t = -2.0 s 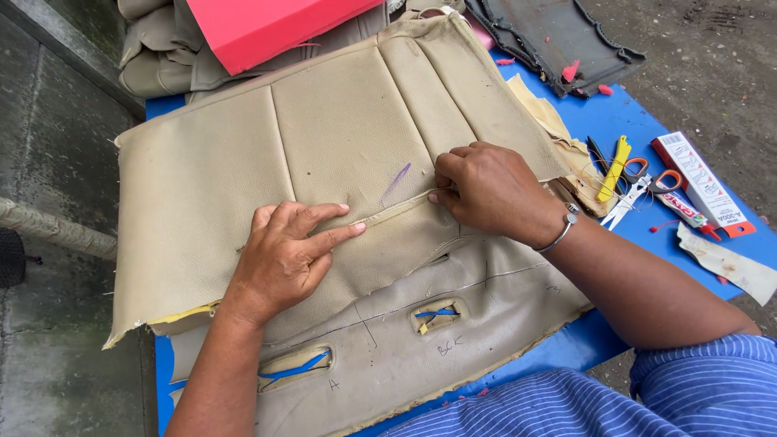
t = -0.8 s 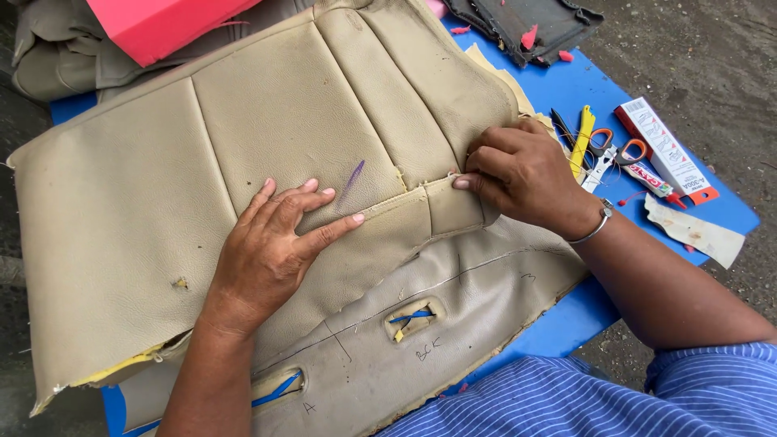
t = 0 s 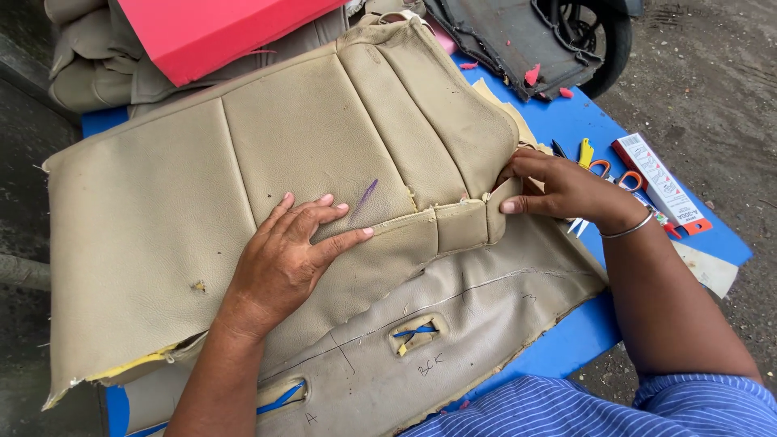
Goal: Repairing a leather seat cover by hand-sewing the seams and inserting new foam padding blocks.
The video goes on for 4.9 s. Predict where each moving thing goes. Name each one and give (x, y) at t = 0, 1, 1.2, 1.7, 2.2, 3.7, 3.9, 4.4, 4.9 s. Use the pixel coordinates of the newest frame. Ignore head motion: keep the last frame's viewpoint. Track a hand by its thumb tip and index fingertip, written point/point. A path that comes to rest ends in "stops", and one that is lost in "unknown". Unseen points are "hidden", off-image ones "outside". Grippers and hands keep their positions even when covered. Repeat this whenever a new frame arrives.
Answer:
left hand: (335, 243)/(367, 232) (327, 240)/(368, 230) (326, 240)/(368, 231) (327, 241)/(367, 233) (330, 240)/(367, 232) (348, 248)/(359, 234) (347, 247)/(332, 225) (339, 276)/(315, 252) (304, 274)/(291, 265)
right hand: (504, 205)/(503, 193) (522, 189)/(510, 167) (525, 185)/(509, 177) (529, 177)/(517, 175) (533, 179)/(523, 177) (400, 226)/(389, 195) (345, 258)/(332, 212) (347, 236)/(357, 227) (348, 238)/(352, 224)

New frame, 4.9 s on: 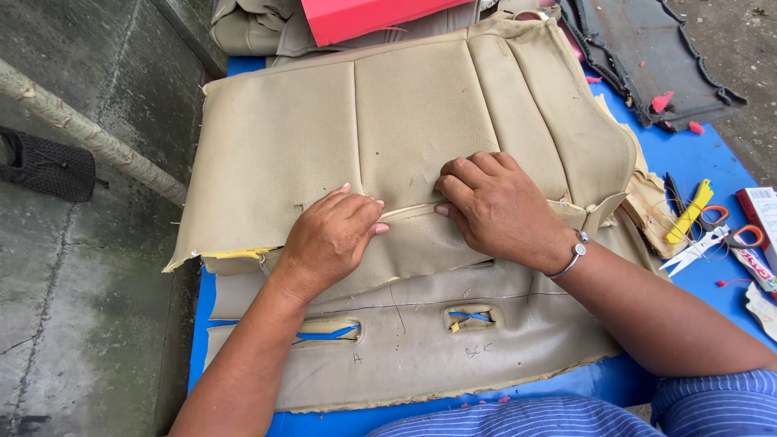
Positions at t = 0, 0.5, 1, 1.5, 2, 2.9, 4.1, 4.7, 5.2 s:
left hand: (388, 230)/(379, 219) (374, 245)/(369, 220) (351, 241)/(348, 232) (345, 225)/(338, 224) (317, 260)/(309, 235) (311, 265)/(305, 253) (292, 220)/(277, 232) (387, 231)/(373, 180) (401, 215)/(391, 184)
right hand: (438, 207)/(445, 196) (385, 222)/(390, 208) (385, 224)/(396, 216) (351, 237)/(357, 217) (349, 234)/(356, 223) (351, 233)/(357, 224) (352, 217)/(361, 211) (397, 219)/(400, 211) (424, 200)/(433, 199)

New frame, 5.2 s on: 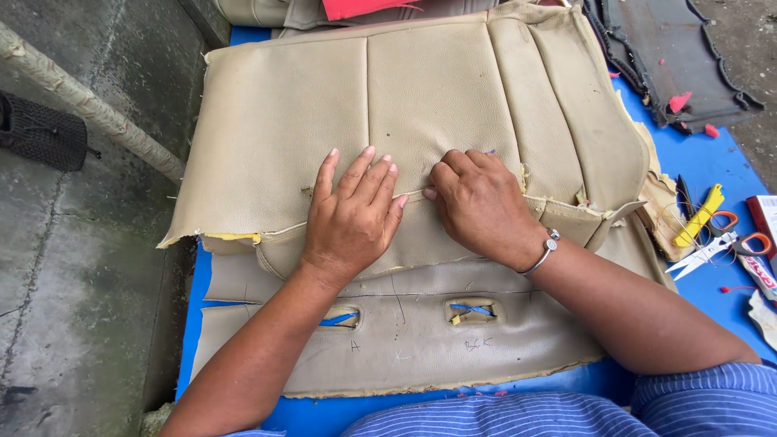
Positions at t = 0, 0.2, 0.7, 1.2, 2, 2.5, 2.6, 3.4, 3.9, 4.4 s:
left hand: (409, 201)/(399, 168) (437, 190)/(433, 145) (436, 190)/(435, 150) (446, 210)/(463, 174) (446, 209)/(474, 186) (488, 219)/(513, 197) (488, 217)/(512, 196) (489, 217)/(513, 197) (487, 214)/(503, 195) (455, 215)/(466, 189)
right hand: (433, 188)/(442, 187) (437, 187)/(443, 189) (498, 191)/(515, 188) (501, 200)/(522, 192) (519, 188)/(529, 195) (568, 188)/(579, 185) (585, 206)/(596, 197) (573, 204)/(587, 197) (495, 208)/(501, 149) (478, 202)/(456, 166)

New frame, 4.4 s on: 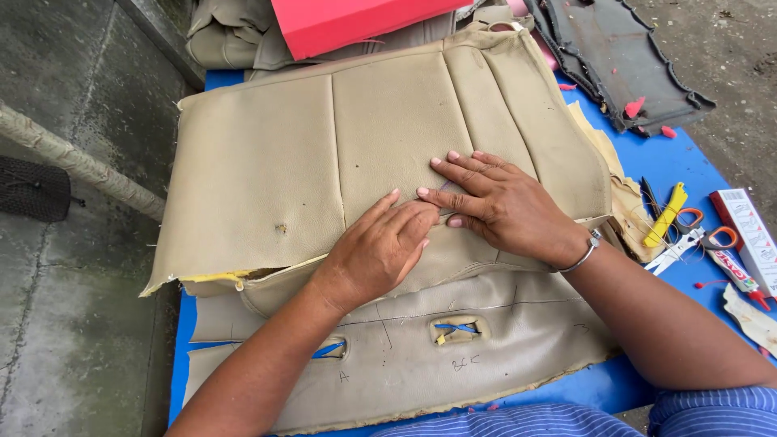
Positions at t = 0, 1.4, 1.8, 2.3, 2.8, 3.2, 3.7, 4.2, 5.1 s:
beige leather seat cover: (395, 154) (389, 155) (392, 158) (397, 157) (400, 156) (399, 156) (395, 148) (393, 154) (405, 169)
left hand: (427, 239)/(433, 215) (295, 287)/(277, 269) (284, 264)/(272, 258) (302, 247)/(285, 235) (328, 243)/(334, 239) (368, 219)/(361, 195) (406, 201)/(375, 199) (428, 222)/(426, 173) (427, 174)/(427, 169)
right hand: (447, 226)/(423, 193) (352, 243)/(350, 235) (353, 237)/(352, 233) (351, 231)/(355, 230) (355, 233)/(363, 219) (370, 220)/(372, 210) (419, 219)/(428, 219) (445, 209)/(440, 199) (508, 304)/(489, 282)

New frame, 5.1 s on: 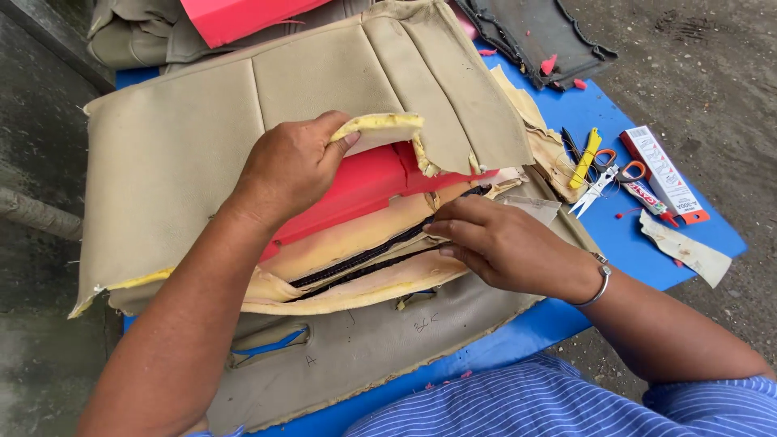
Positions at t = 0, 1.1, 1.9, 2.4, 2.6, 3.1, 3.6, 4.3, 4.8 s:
beige leather seat cover: (328, 134) (269, 145) (290, 132) (290, 127) (286, 123) (287, 124) (292, 129) (288, 124) (300, 126)
red foam block: hidden hidden (509, 21) (504, 20) (515, 15) (452, 57) stops
red foam block: hidden (417, 108) (417, 108) (417, 108) (417, 108) (417, 108) (567, 31) (550, 48) (550, 48)
red foam block: (431, 174) (431, 174) (431, 174) (431, 174) (431, 174) (431, 174) (431, 174) (407, 106) outside
left hand: (352, 138)/(354, 135) outside outside outside outside outside outside outside outside

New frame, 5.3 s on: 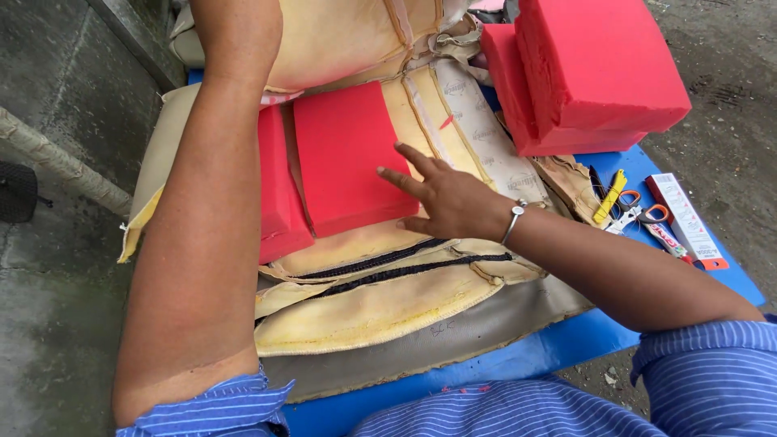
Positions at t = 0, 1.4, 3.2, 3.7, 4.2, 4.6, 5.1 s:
beige leather seat cover: (358, 134) hidden hidden hidden (371, 204) (366, 213) (365, 222)
red foam block: (273, 170) (253, 179) (619, 25) stops
narrow red foam block: (289, 238) (289, 238) (289, 238) (300, 197) outside (668, 30) (668, 30)
right hand: (400, 225)/(382, 168) (271, 229)/(247, 197) (485, 147)/(484, 108) (359, 217)/(339, 186) outside (590, 108)/(607, 55) (490, 165)/(457, 147)

